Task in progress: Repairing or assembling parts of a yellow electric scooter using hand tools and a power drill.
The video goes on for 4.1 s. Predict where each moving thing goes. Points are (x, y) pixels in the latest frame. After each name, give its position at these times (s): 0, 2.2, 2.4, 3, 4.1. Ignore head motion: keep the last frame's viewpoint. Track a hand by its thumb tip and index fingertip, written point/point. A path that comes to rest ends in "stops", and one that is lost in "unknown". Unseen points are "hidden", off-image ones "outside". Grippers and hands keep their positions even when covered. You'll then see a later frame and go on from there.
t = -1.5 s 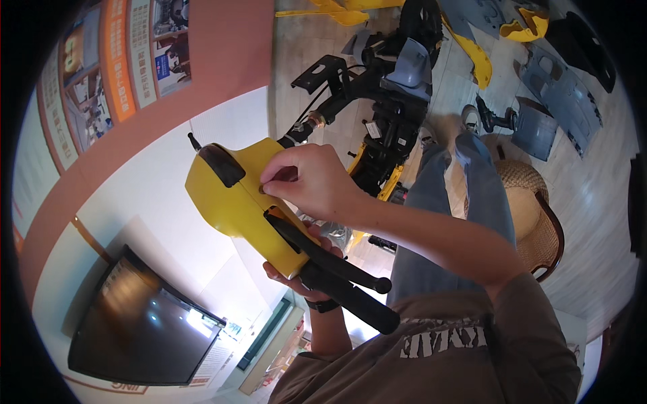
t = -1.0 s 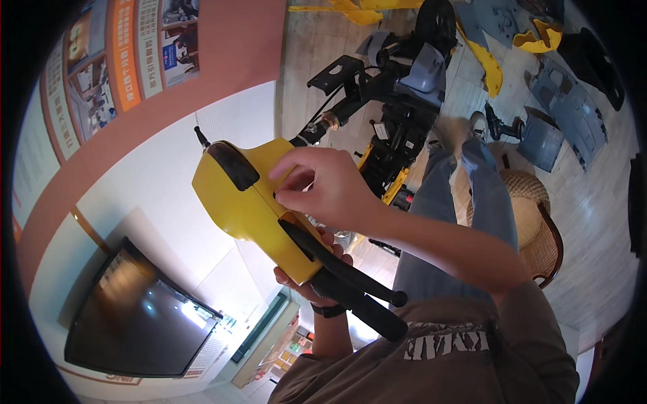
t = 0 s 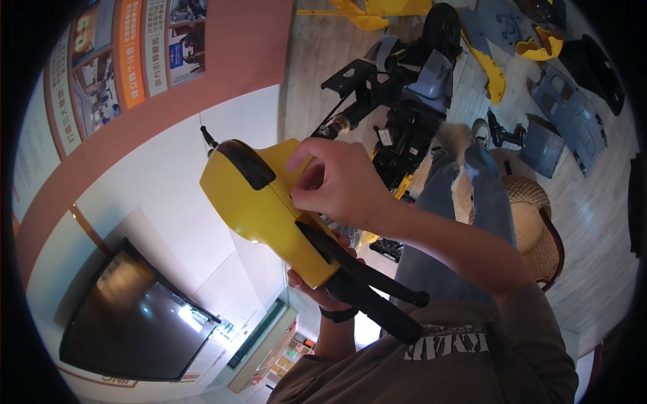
right hand: (297, 196)/(297, 170) (305, 193)/(298, 164) (303, 195)/(300, 169) (300, 197)/(300, 165) (345, 255)/(347, 230)

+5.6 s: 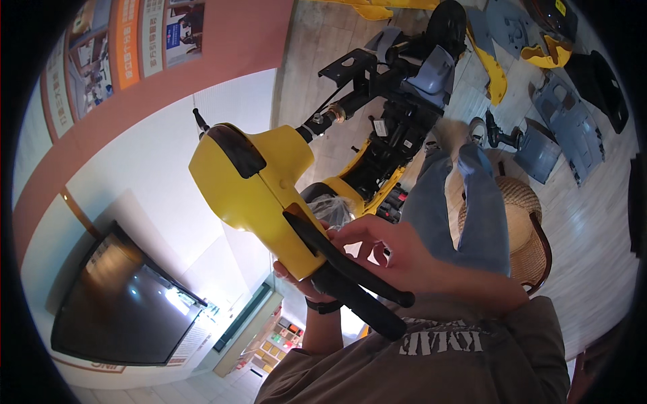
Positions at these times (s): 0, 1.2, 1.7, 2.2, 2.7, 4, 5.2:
black and red cordless drill: (500, 133) (500, 133) (500, 133) (500, 133) (500, 133) (509, 139) (417, 217)
left hand: (267, 267)/(308, 220) (287, 256)/(327, 215) (289, 259)/(330, 216) (263, 259)/(293, 220) (260, 282)/(270, 260) (275, 267)/(295, 232) (280, 256)/(299, 240)
right hand: (352, 263)/(340, 235) (351, 237)/(340, 227) (344, 244)/(349, 229) (461, 173)/(456, 175) (494, 167)/(496, 164) (477, 134)/(478, 127) (436, 238)/(426, 231)

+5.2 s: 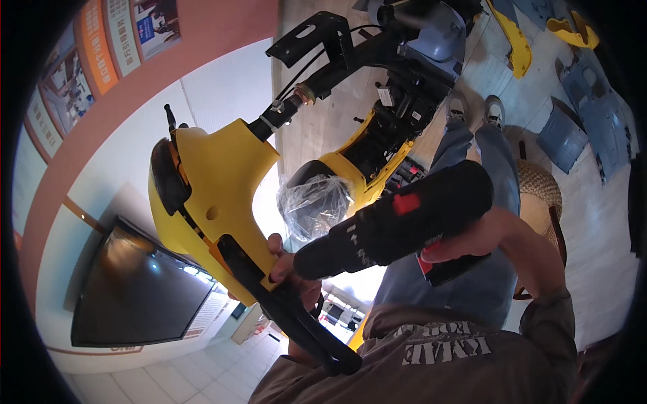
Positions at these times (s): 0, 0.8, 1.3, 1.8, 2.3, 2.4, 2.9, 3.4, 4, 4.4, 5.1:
black and red cordless drill: (409, 222) (394, 294) (385, 254) (386, 255) (395, 206) (403, 197) (432, 202) (447, 228) (437, 233) (421, 229) (411, 267)
yellow scooter handlebar with cover: (212, 202) (210, 205) (207, 205) (209, 202) (215, 186) (218, 187) (220, 196) (227, 193) (218, 200) (212, 201) (210, 199)
left hand: (253, 262)/(270, 247) (251, 259)/(269, 244) (246, 262)/(265, 250) (254, 258)/(264, 265) (246, 265)/(275, 229) (246, 260)/(275, 218) (251, 262)/(285, 221) (258, 267)/(287, 220) (250, 275)/(282, 225) (241, 282)/(282, 231) (237, 288)/(279, 238)
right hand: (424, 259)/(415, 247) (425, 306)/(392, 263) (418, 284)/(393, 236) (426, 273)/(404, 237) (401, 250)/(400, 239) (407, 244)/(410, 238) (427, 256)/(424, 233) (436, 273)/(428, 246) (433, 278)/(423, 247) (424, 268)/(412, 240) (427, 295)/(405, 260)

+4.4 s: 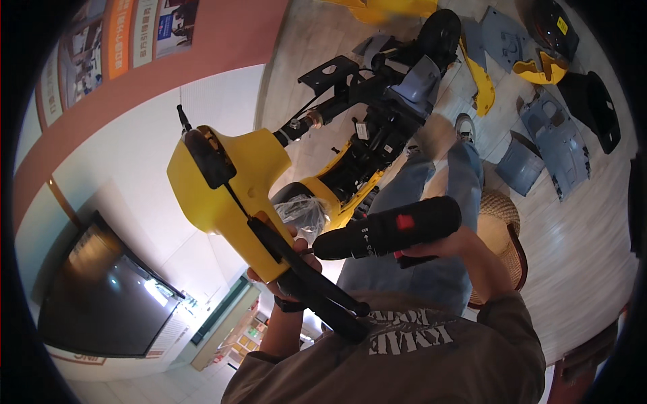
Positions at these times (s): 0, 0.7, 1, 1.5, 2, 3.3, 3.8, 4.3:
black and red cordless drill: (397, 231) (398, 251) (395, 255) (387, 251) (387, 254) (381, 237) (373, 210) (361, 209)
yellow scooter handlebar with cover: (227, 194) (229, 191) (232, 187) (235, 188) (238, 186) (236, 185) (232, 188) (232, 189)
left hand: (246, 271)/(287, 226) (243, 276)/(285, 232) (244, 276)/(289, 233) (245, 275)/(288, 232) (248, 273)/(288, 232) (250, 273)/(284, 234) (257, 264)/(277, 235) (253, 271)/(280, 239)
right hand: (404, 256)/(393, 235) (412, 268)/(394, 241) (415, 270)/(393, 239) (407, 270)/(391, 243) (408, 276)/(387, 245) (397, 262)/(385, 238) (385, 239)/(383, 235) (375, 234)/(382, 235)

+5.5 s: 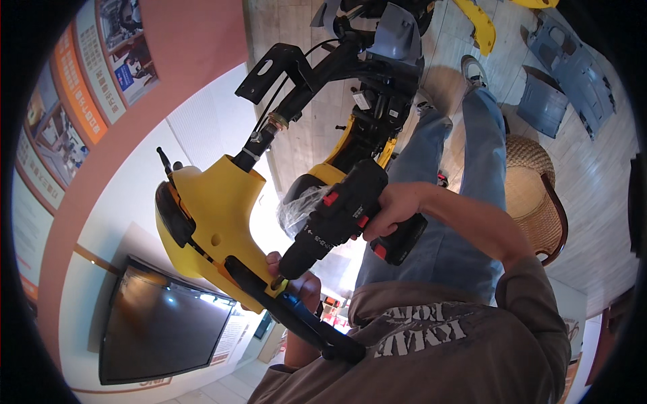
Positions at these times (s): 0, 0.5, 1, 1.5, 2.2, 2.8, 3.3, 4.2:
black and red cordless drill: (349, 210) (352, 214) (335, 204) (348, 203) (339, 216) (339, 216) (341, 214) (376, 176)
left hand: (263, 287)/(265, 265) (265, 277)/(264, 260) (261, 277)/(264, 263) (263, 278)/(266, 262) (256, 282)/(271, 260) (272, 279)/(273, 260) (267, 273)/(274, 257) (248, 300)/(277, 255)
right hand: (366, 240)/(380, 235) (364, 239)/(383, 232) (359, 231)/(375, 220) (369, 227)/(387, 219) (365, 245)/(347, 244) (359, 241)/(351, 241) (357, 240)/(374, 233) (391, 210)/(370, 204)

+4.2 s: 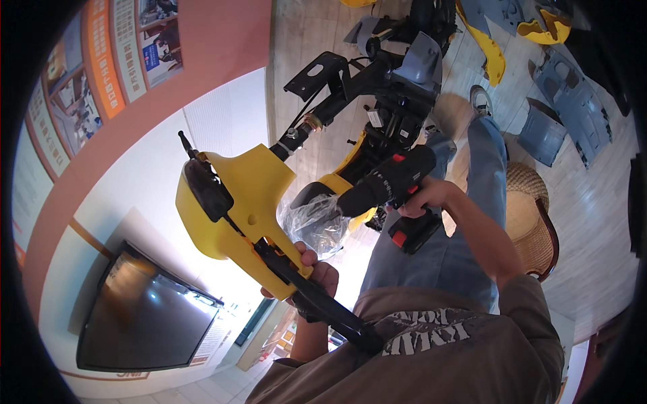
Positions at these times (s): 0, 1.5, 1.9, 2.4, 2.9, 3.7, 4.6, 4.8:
black and red cordless drill: (396, 184) (518, 253) (504, 199) (190, 148) (183, 148) (212, 104) (204, 98) (203, 99)
yellow scooter handlebar with cover: (236, 214) (241, 184) (247, 188) (242, 197) (245, 192) (258, 168) (278, 140) (274, 139)
left hand: (264, 291)/(300, 247) (298, 223)/(316, 191) (300, 227)/(315, 191) (303, 226)/(316, 189) (306, 230)/(324, 189) (314, 232)/(336, 190) (218, 143)/(237, 125) (214, 144)/(235, 123)
right hand: (407, 215)/(387, 209) (484, 287)/(489, 222) (439, 226)/(455, 210) (227, 192)/(199, 129) (212, 191)/(193, 119) (222, 148)/(236, 91) (220, 127)/(230, 90) (216, 128)/(227, 88)

